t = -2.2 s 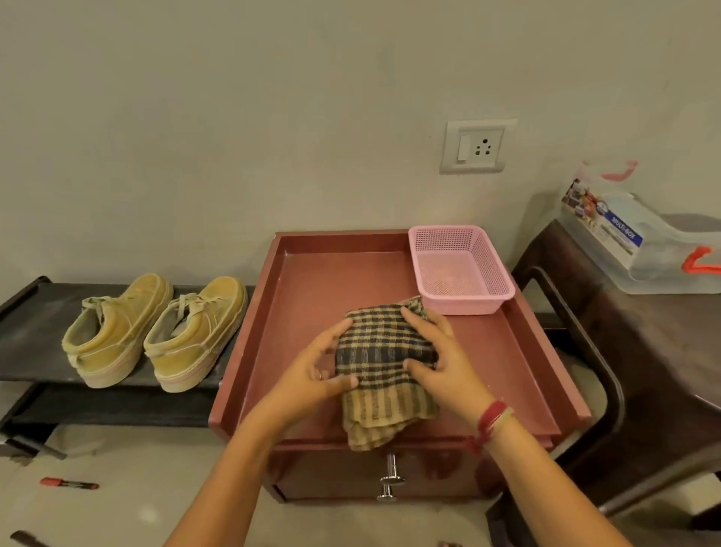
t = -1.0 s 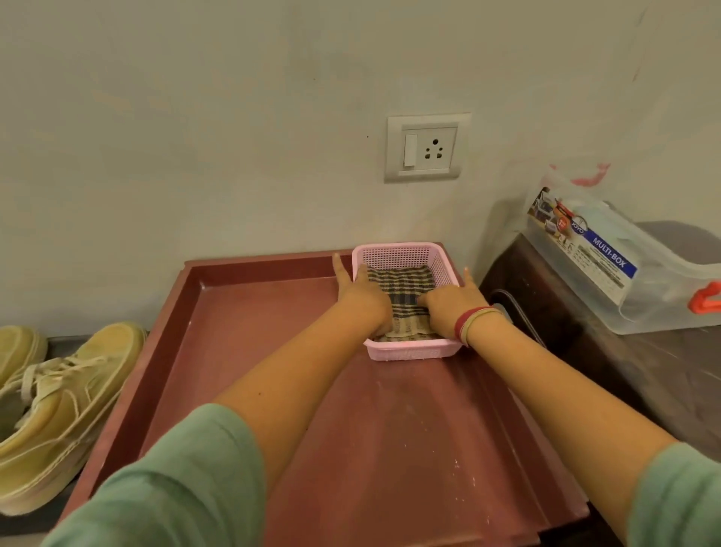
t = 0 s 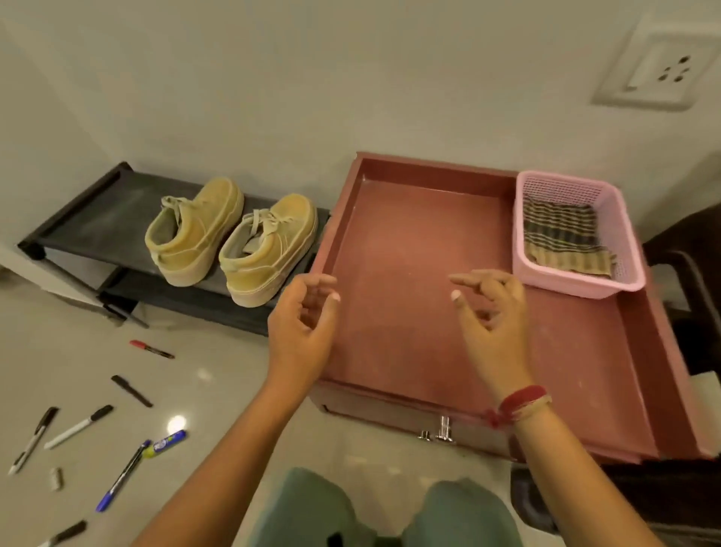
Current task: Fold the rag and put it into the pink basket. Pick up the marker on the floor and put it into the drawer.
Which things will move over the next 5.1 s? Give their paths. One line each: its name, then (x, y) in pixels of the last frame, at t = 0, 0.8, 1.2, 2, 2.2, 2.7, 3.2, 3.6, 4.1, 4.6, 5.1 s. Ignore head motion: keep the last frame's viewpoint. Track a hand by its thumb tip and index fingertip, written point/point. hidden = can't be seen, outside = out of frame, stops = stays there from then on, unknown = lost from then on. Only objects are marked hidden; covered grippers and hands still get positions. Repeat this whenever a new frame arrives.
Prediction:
thin black marker with red cap: (152, 350) (152, 350) (152, 350) (152, 350) (152, 350) (152, 350) (119, 357) (21, 464) (52, 502) (23, 530) outside
slim dark blue pen: (132, 391) (132, 391) (132, 391) (132, 391) (132, 391) (132, 391) (132, 391) (132, 391) (125, 389) (8, 540) outside
white marker with black cap and red band: (79, 427) (79, 427) (79, 427) (79, 427) (79, 427) (79, 427) (79, 427) (79, 427) (79, 427) (79, 427) (34, 475)
left hand: (332, 294)/(336, 282) outside outside outside outside (35, 439)/(40, 436) (57, 442)/(58, 438) (7, 457)/(21, 449) outside/(33, 501) outside outside
right hand: (454, 291)/(447, 277) (424, 207)/(390, 172) (126, 258)/(124, 260) outside outside (114, 347)/(115, 349) (121, 363)/(128, 361) (24, 456)/(30, 455) (132, 402)/(144, 399) (41, 456)/(42, 455) (57, 464)/(56, 463)

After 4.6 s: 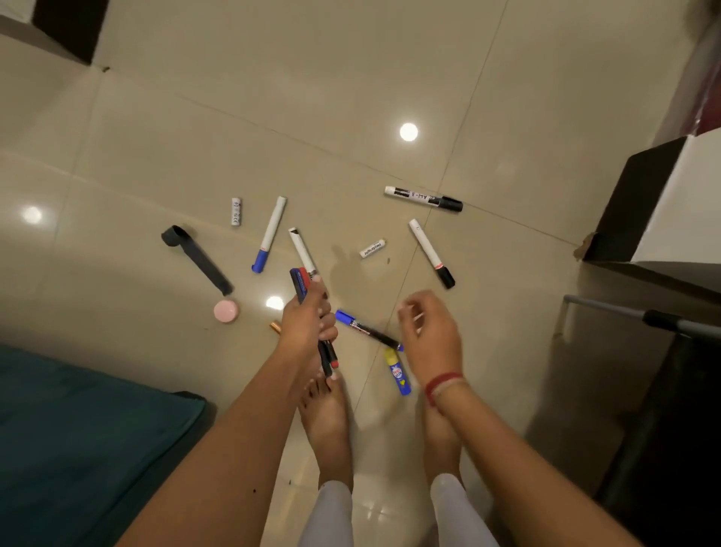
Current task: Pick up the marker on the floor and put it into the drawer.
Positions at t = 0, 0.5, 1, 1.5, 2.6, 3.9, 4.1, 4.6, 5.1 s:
thin black marker with red cap: (320, 321) (294, 326) (269, 282) (260, 276) (180, 309) (160, 320) (205, 310) (257, 339) hidden
slim dark blue pen: (311, 318) (284, 319) (262, 283) (246, 271) hidden hidden hidden hidden hidden
white marker with black cap and red band: (431, 254) (381, 260) (276, 313) (268, 303) (206, 347) hidden hidden hidden hidden
white marker with black cap and black label: (424, 199) (424, 199) (424, 199) (370, 204) (207, 332) hidden hidden hidden hidden
white marker with black cap: (304, 255) (304, 255) (304, 255) (304, 255) (228, 335) (196, 359) (226, 353) (274, 389) (152, 507)
white marker with blue cap: (269, 233) (269, 233) (269, 233) (269, 233) (269, 233) (205, 342) (241, 340) (287, 373) (210, 440)
black marker with blue cap: (370, 330) (370, 330) (370, 330) (370, 330) (370, 330) (370, 330) (370, 330) (339, 312) (147, 531)
left hand: (320, 278)/(319, 300) (256, 270)/(285, 296) (277, 258)/(278, 280) (243, 246)/(266, 265) (179, 297)/(207, 307) (181, 312)/(177, 323) (227, 318)/(213, 315) (278, 341)/(275, 343) (115, 519)/(129, 441)
right hand: (402, 306)/(403, 307) (390, 291)/(392, 286) (368, 258)/(373, 248) (383, 228)/(384, 229) (226, 364)/(227, 348) (231, 321)/(222, 320) (319, 309)/(326, 299) (346, 320)/(336, 311) outside

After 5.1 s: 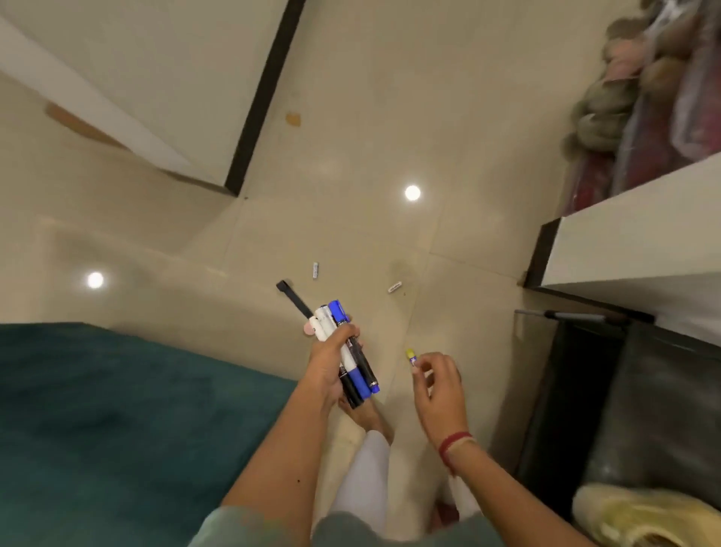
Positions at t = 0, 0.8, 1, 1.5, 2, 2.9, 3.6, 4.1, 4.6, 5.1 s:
white marker with black cap: (338, 363) outside outside outside outside outside outside outside outside outside
white marker with blue cap: (346, 353) outside outside outside outside outside outside outside outside outside
black marker with blue cap: (355, 346) outside outside outside outside outside outside outside outside outside
left hand: (360, 329)/(352, 324) outside outside outside outside outside outside outside outside outside
right hand: (417, 369)/(414, 367) outside outside outside outside outside outside outside outside outside

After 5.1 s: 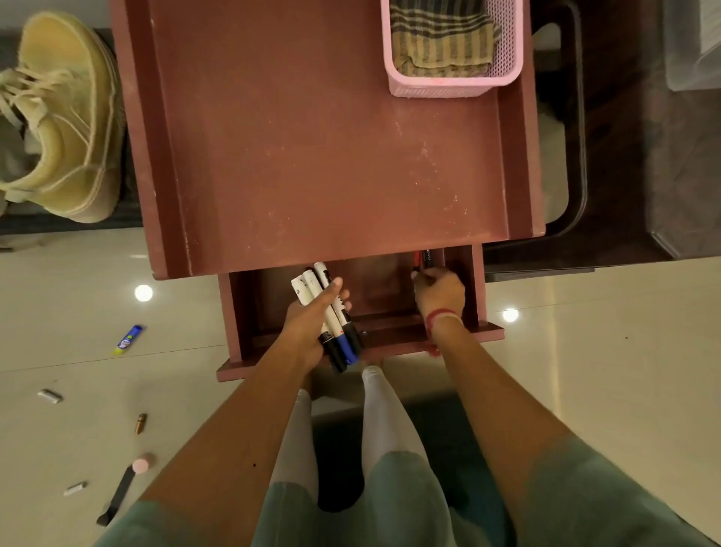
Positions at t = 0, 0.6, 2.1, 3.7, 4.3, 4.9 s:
white marker with black cap and red band: hidden hidden (334, 302) (321, 304) (290, 304) (284, 306)
white marker with black cap and black label: (339, 307) (350, 305) (419, 267) stops
white marker with black cap: (319, 324) (326, 318) (321, 307) (312, 306) (282, 304) (277, 305)
white marker with blue cap: (331, 317) (342, 313) (402, 272) (416, 265) stops
left hand: (343, 282)/(343, 287) (356, 286)/(351, 286) (330, 270)/(337, 267) (328, 279)/(328, 271) (295, 276)/(295, 266) (290, 282)/(290, 272)
right hand: (416, 271)/(419, 273) (377, 285)/(382, 288) (396, 279)/(406, 276) (390, 267)/(396, 263) (344, 250)/(348, 243) (357, 277)/(347, 273)

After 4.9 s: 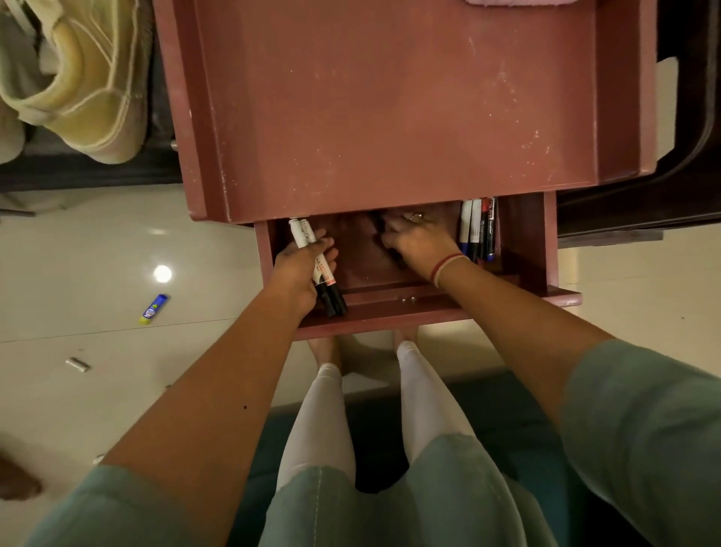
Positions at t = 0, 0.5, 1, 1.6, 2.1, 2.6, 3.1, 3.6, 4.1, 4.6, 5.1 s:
slim dark blue pen: (389, 237) (353, 248) (400, 244) (456, 239) (456, 239) (456, 239) (456, 239) (456, 239) (456, 239) (456, 239) hidden
white marker with black cap and red band: (324, 267) (321, 269) (338, 272) (368, 261) (443, 246) (453, 227) (453, 227) (453, 227) (453, 227) (453, 227) hidden
white marker with black cap: (313, 268) (310, 270) (327, 271) (357, 263) (355, 266) (364, 264) (439, 237) (440, 236) (425, 240) (425, 240) hidden
left hand: (328, 243)/(328, 232) (326, 245)/(325, 235) (337, 241)/(342, 234) (364, 234)/(367, 225) (355, 238)/(364, 233) (352, 232)/(371, 231) (363, 232)/(364, 232) (344, 248)/(351, 243) (224, 323)/(241, 326) outside outside
right hand: (400, 240)/(388, 236) (368, 248)/(346, 224) (454, 232)/(444, 206) (388, 254)/(392, 251) (439, 252)/(452, 250) (424, 232)/(436, 232) (423, 240)/(441, 237) (429, 244)/(444, 251) (485, 301)/(485, 311) (218, 198)/(229, 221) outside

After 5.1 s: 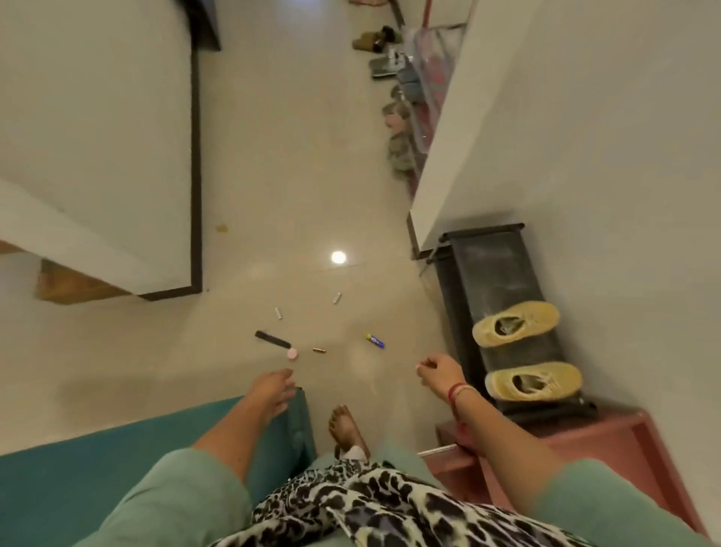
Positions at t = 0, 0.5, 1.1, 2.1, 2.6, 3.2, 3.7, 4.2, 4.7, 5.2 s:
blue and yellow glue stick: (375, 341) (375, 341) (375, 341) (326, 322) (307, 342) (301, 342) (283, 361) (274, 356) (282, 367) (287, 359)
small white battery: (337, 298) (337, 298) (337, 298) (337, 298) (336, 299) (300, 341) (285, 365) (274, 361) (283, 373) (284, 365)
small white battery: (278, 312) (278, 312) (278, 312) (278, 312) (278, 312) (278, 312) (278, 312) (270, 350) (270, 373) (285, 363)
copper-coloured battery: (319, 351) (319, 351) (319, 351) (319, 351) (319, 351) (319, 351) (319, 351) (310, 348) (301, 346) (291, 343)
left hand: (290, 370)/(292, 375) (270, 345)/(276, 351) (308, 307)/(311, 308) (311, 335)/(316, 337) (300, 335)/(300, 331) (280, 331)/(294, 332) (267, 348)/(272, 353) (251, 348)/(267, 345) (268, 354)/(272, 358) (273, 353)/(278, 349)
right hand: (418, 371)/(418, 374) (366, 270)/(364, 274) (347, 285)/(346, 283) (331, 323)/(333, 320) (337, 302)/(330, 296) (297, 337)/(295, 334) (275, 318)/(281, 315) (267, 349)/(268, 345) (314, 350)/(317, 344) (289, 346)/(290, 340)

